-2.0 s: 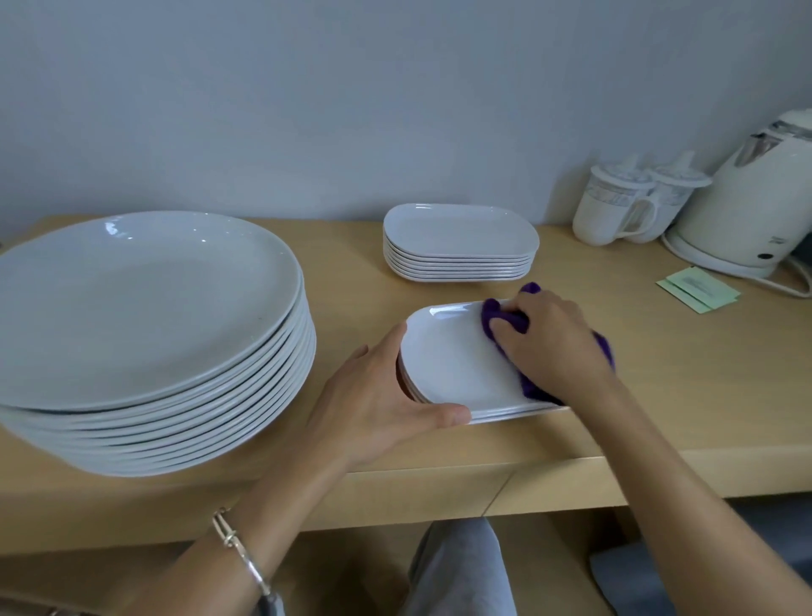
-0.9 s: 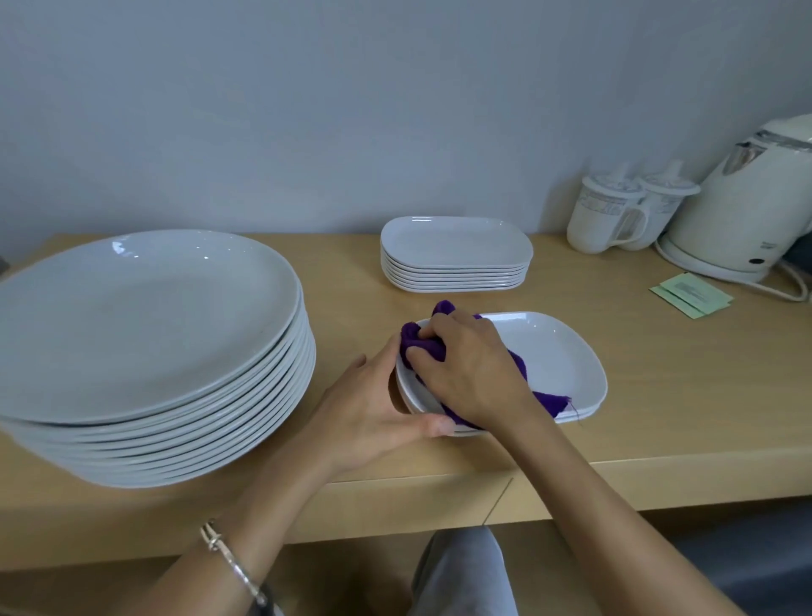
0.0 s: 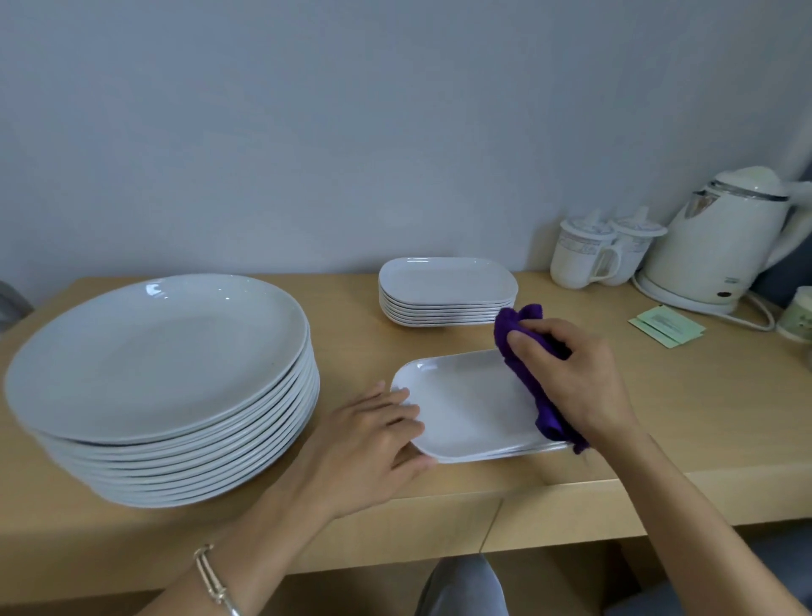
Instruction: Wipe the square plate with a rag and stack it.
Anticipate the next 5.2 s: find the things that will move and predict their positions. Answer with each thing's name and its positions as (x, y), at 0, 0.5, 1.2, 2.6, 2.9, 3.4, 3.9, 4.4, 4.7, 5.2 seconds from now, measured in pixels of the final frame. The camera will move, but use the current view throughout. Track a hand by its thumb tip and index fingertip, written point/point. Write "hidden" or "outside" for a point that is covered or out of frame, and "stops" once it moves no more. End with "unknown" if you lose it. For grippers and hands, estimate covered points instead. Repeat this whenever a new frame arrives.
purple rag: (530, 366) (567, 317) (473, 365) (500, 365) (437, 376) (433, 355) (500, 353) (452, 354) (473, 333) (466, 330)
white rounded square plate: (485, 404) (486, 372) (481, 395) (483, 399) (501, 393) (504, 363) (494, 381) (479, 380) stops
left hand: (435, 459)/(415, 447) (427, 342)/(398, 382) (453, 425)/(426, 366) (460, 450)/(421, 358) (471, 452)/(443, 363) (458, 439)/(434, 346) (446, 430)/(453, 391) (438, 430)/(442, 389) (459, 452)/(445, 398) (459, 455)/(449, 401)
right hand: (511, 329)/(506, 324) (552, 265)/(558, 252) (458, 357)/(458, 341) (487, 362)/(484, 350) (422, 371)/(423, 356) (419, 346)/(414, 356) (489, 333)/(485, 352) (433, 342)/(428, 332) (451, 328)/(448, 312) (441, 324)/(443, 336)

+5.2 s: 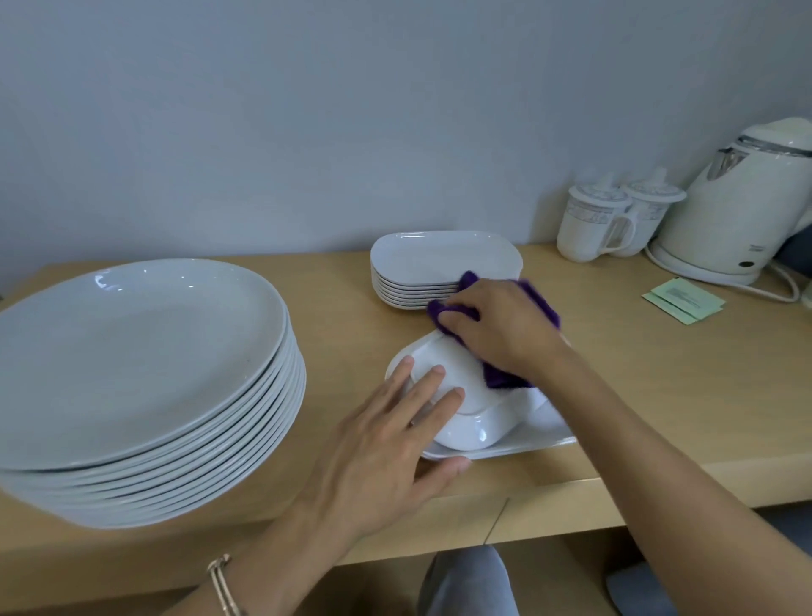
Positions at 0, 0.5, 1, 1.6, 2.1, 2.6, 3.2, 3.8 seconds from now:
purple rag: (467, 314) (514, 327) (535, 342) (514, 336) (535, 332) (554, 316) (505, 364) (505, 363)
white rounded square plate: (480, 375) (480, 372) (481, 369) (482, 372) (484, 382) (456, 327) (448, 245) (454, 251)
left hand: (461, 453)/(450, 392) (461, 452)/(450, 390) (460, 455)/(450, 388) (461, 456)/(451, 390) (469, 469)/(459, 418) (372, 346)/(406, 292) (378, 226)/(377, 232) (397, 246)/(379, 221)
right hand: (440, 307)/(442, 320) (487, 287)/(484, 285) (516, 297)/(508, 291) (499, 324)/(502, 306) (524, 302)/(513, 300) (547, 283)/(545, 260) (496, 353)/(493, 343) (496, 354)/(495, 347)

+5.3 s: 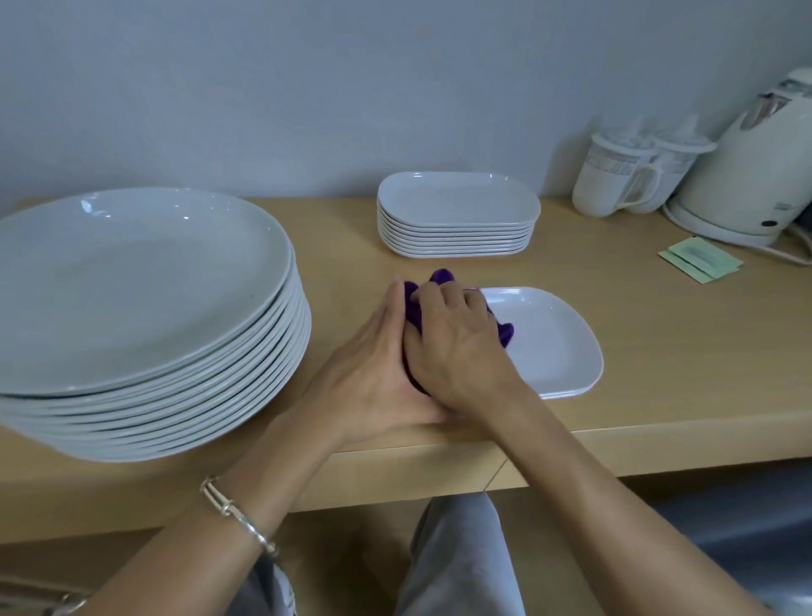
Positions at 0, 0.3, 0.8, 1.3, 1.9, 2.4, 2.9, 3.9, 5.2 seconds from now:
purple rag: (419, 305) (526, 329) (483, 362) (435, 342) (437, 339) (473, 304) (543, 328) (527, 287) (488, 310)
white rounded square plate: (514, 340) (486, 346) (503, 339) (513, 334) (518, 336) (509, 341) (505, 347) (495, 325) (499, 343)
left hand: (471, 414)/(407, 266) (470, 415)/(417, 290) (473, 420)/(428, 297) (472, 416)/(428, 319) (473, 419)/(420, 284) (470, 419)/(465, 318) (466, 407)/(440, 340) (411, 274)/(421, 298) (467, 402)/(436, 308)
right hand: (406, 315)/(421, 302) (509, 328)/(503, 319) (465, 380)/(451, 366) (420, 357)/(412, 349) (417, 344)/(417, 334) (466, 304)/(475, 286) (525, 334)/(509, 317) (508, 288)/(493, 274) (471, 312)/(463, 295)

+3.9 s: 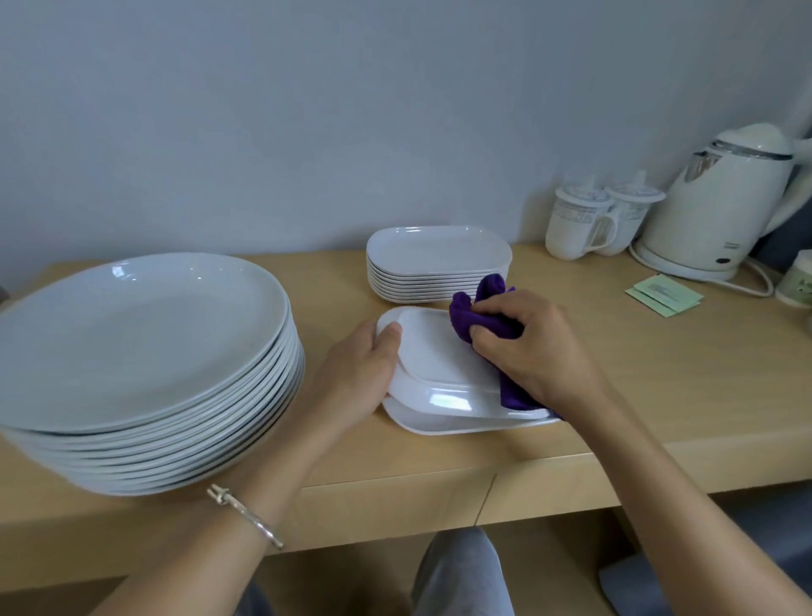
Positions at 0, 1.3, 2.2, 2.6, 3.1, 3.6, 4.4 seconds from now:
purple rag: (492, 326) (462, 348) (399, 331) (551, 352) (465, 366) (410, 374) (466, 329)
white rounded square plate: (467, 361) (472, 377) (482, 374) (476, 372) (483, 382) (490, 377) (486, 362)
left hand: (392, 318)/(403, 339) (444, 433)/(417, 347) (443, 428)/(417, 345) (442, 431)/(415, 351) (446, 442)/(415, 367) (446, 441)/(425, 336) (444, 401)/(420, 320)
right hand: (476, 328)/(463, 316) (446, 350)/(441, 335) (389, 328)/(385, 315) (505, 299)/(504, 312) (448, 364)/(447, 346) (397, 378)/(400, 368) (451, 319)/(436, 314)

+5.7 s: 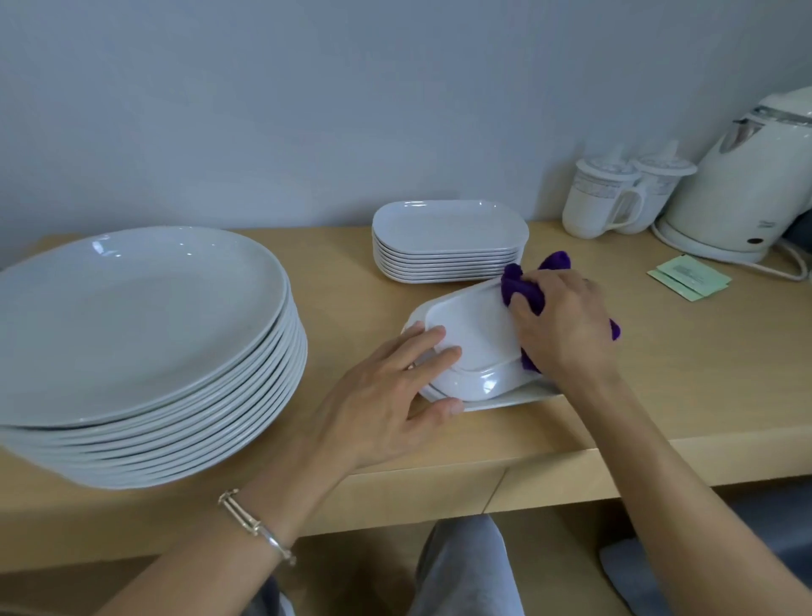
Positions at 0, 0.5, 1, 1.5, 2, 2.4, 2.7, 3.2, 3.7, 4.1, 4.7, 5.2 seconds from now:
purple rag: (527, 295) (521, 286) (532, 270) (548, 292) (545, 308) (539, 332) (529, 333) (529, 335) (527, 336) (521, 334) (433, 340) (505, 328)
white rounded square plate: (488, 337) (486, 336) (495, 334) (491, 335) (464, 343) (446, 268) (444, 213) (439, 216) (450, 222) stops
white rounded square plate: (514, 396) (514, 396) (514, 396) (514, 396) (514, 396) (514, 396) (514, 396) (514, 396) (514, 396) (512, 383) (491, 375) (465, 372)
left hand: (455, 399)/(458, 342) (456, 398)/(455, 351) (457, 395)/(458, 348) (458, 401)/(453, 353) (422, 391)/(430, 351) (367, 251)/(367, 253) (369, 191)/(368, 200) (385, 207)/(380, 203) (430, 227)/(404, 193) (477, 450)/(437, 309) (471, 438)/(414, 298) (463, 441)/(419, 313)
right hand: (519, 293)/(523, 282) (515, 288)/(523, 275) (516, 264)/(516, 262) (539, 288)/(542, 273) (538, 303)/(543, 277) (532, 325)/(528, 310) (525, 331)/(521, 316) (525, 334)/(521, 319) (521, 334)/(519, 320) (514, 334)/(516, 320) (423, 341)/(434, 334) (501, 327)/(510, 324)

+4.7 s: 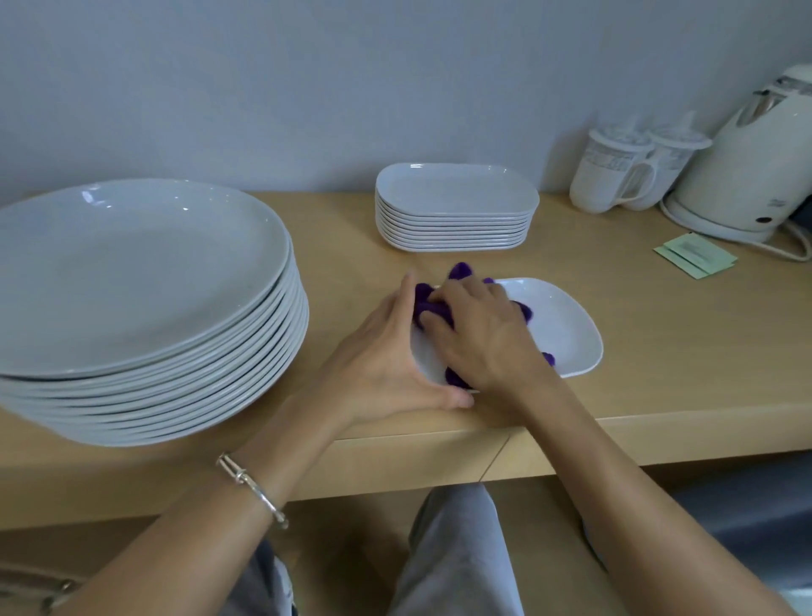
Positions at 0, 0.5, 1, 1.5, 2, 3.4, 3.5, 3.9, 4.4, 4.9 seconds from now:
purple rag: (438, 309) (510, 299) (507, 352) (426, 316) (535, 309) (521, 254) (498, 277) (484, 306) (481, 300) (447, 300)
white rounded square plate: (514, 330) (488, 333) (483, 331) (508, 322) (497, 331) (469, 339) (467, 340) (472, 344) (476, 336) (481, 331)
left hand: (476, 406)/(419, 264) (468, 409)/(424, 280) (467, 409)/(420, 273) (466, 405)/(433, 281) (466, 404)/(442, 306) (364, 274)/(383, 316) (363, 277)/(372, 324) (367, 298)/(371, 318) (393, 302)/(378, 334) (458, 387)/(423, 305)
right hand: (428, 309)/(439, 303) (507, 297)/(515, 295) (497, 370)/(488, 363) (407, 323)/(416, 325) (526, 302)/(536, 314) (503, 241)/(497, 237) (484, 270)/(477, 269) (472, 298)/(475, 308) (467, 296)/(465, 297) (428, 293)/(439, 285)

